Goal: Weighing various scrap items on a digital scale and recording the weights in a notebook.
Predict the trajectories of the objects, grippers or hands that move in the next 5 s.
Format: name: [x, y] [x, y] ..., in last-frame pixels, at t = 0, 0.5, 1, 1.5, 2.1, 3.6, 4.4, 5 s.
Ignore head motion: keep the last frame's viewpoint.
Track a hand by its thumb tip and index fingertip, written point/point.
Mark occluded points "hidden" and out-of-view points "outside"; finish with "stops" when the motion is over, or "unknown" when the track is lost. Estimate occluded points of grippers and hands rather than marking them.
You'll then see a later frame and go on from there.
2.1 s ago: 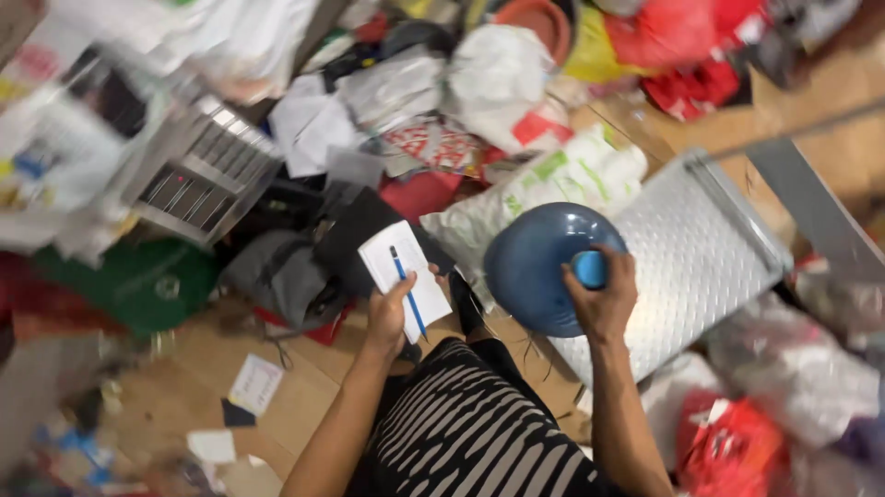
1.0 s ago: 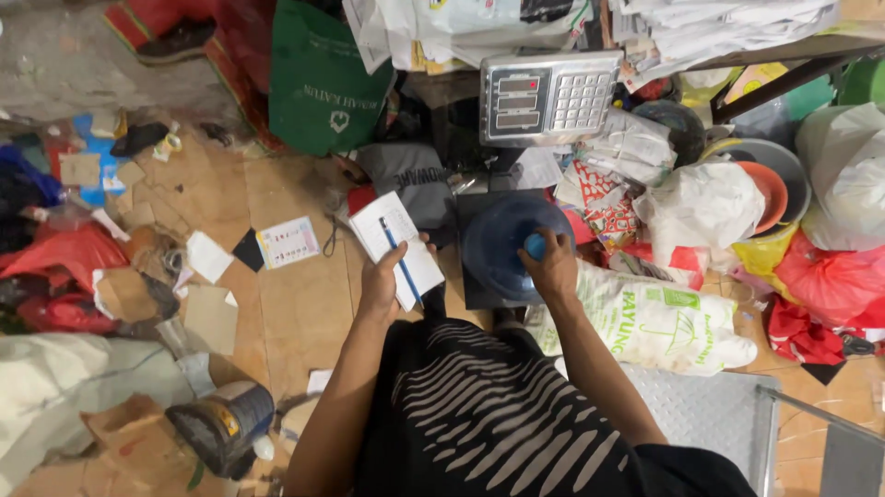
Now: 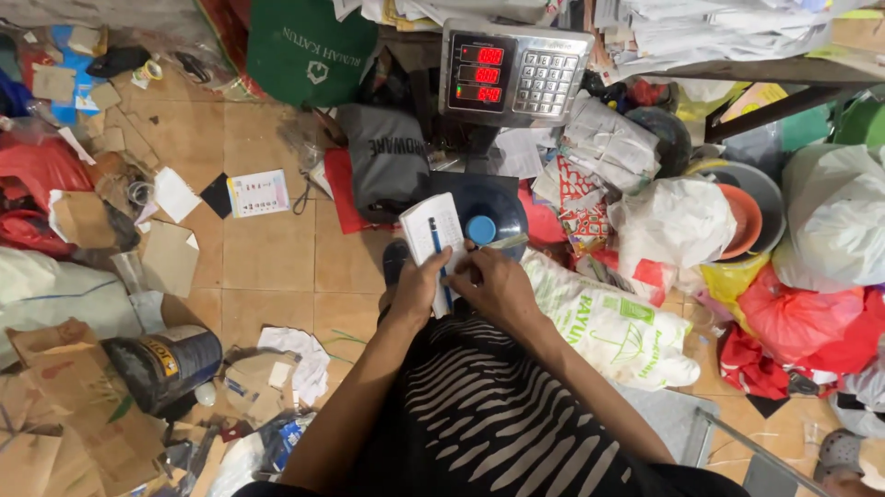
blue plastic water jug: [483, 225] [483, 225] [483, 225] [483, 225] [483, 225] [601, 303] [639, 424] [828, 482]
small white notebook: [434, 246] [484, 268] [575, 261] [573, 267] [570, 273] [571, 257] [633, 360] [702, 280]
blue pencil: [441, 262] [588, 267] [614, 372] [633, 382] [632, 379] hidden hidden [736, 343]
left hand: [449, 250]/[460, 242] [454, 242]/[512, 242] [517, 237]/[595, 234] [519, 248]/[585, 235] [515, 255]/[581, 237] [565, 207]/[601, 248] [661, 326]/[640, 372] [699, 222]/[730, 276]
right hand: [449, 281]/[463, 271] [576, 271]/[580, 265] [575, 335]/[586, 322] [568, 334]/[587, 327] [566, 329]/[586, 327] [579, 349]/[603, 334] [607, 425]/[629, 442] [741, 334]/[711, 314]

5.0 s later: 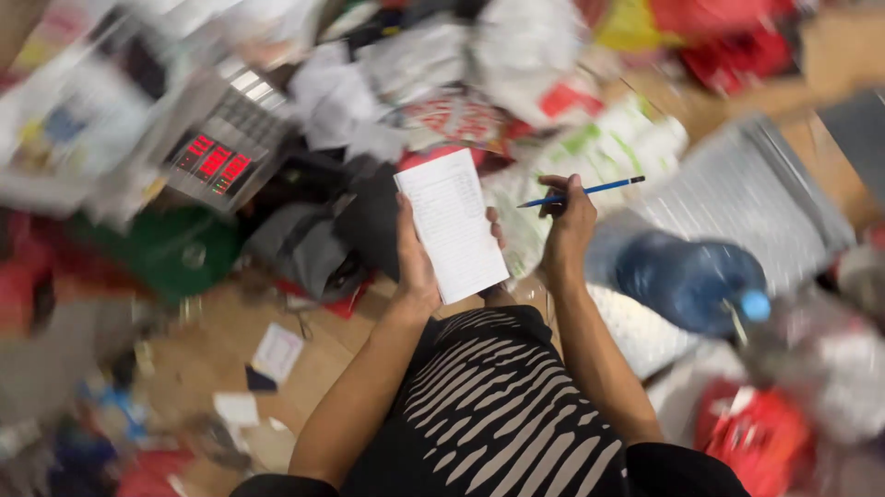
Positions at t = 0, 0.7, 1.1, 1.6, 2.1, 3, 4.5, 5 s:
small white notebook: [451, 226] outside outside [155, 417] [205, 320] [127, 399] [142, 406] [133, 413]
blue pencil: [584, 191] outside outside outside [315, 369] outside outside outside
left hand: [392, 196]/[475, 193] outside/[92, 469] outside [94, 446]/[146, 370] [185, 369]/[218, 315] [150, 461]/[141, 413] [180, 483]/[135, 413] [174, 489]/[126, 420]
right hand: [577, 182]/[547, 186] outside outside [142, 477]/[121, 477] [234, 343]/[249, 315] outside [167, 485]/[147, 487] [166, 489]/[145, 492]

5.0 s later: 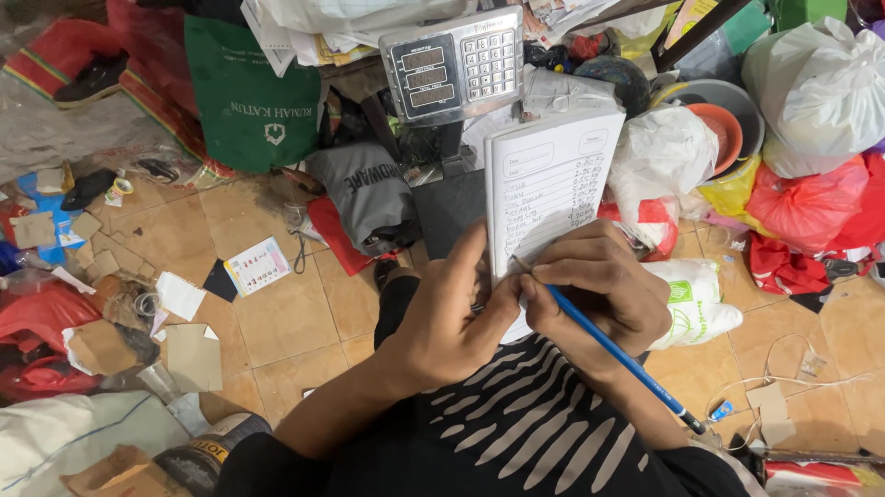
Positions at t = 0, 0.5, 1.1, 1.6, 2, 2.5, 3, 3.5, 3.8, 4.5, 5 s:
small white notebook: [545, 207] [545, 209] [545, 209] [527, 214] [479, 219] [316, 172] [470, 219] stops
blue pencil: [610, 347] [613, 346] [614, 348] [656, 346] [609, 335] [634, 323] [591, 339] [594, 327] [596, 323] stops
left hand: [516, 284]/[517, 210] [515, 283]/[519, 228] [515, 283]/[517, 218] [503, 264]/[504, 207] [498, 240]/[484, 211] [351, 193]/[324, 167] [483, 249]/[466, 206] [488, 253]/[473, 212] stops
right hand: [523, 279]/[548, 266] [526, 280]/[548, 268] [529, 278]/[553, 267] [602, 268]/[622, 268] [533, 270]/[551, 258] [558, 254]/[575, 247] [517, 273]/[541, 259] [517, 261]/[539, 254] [520, 259]/[541, 249] stops

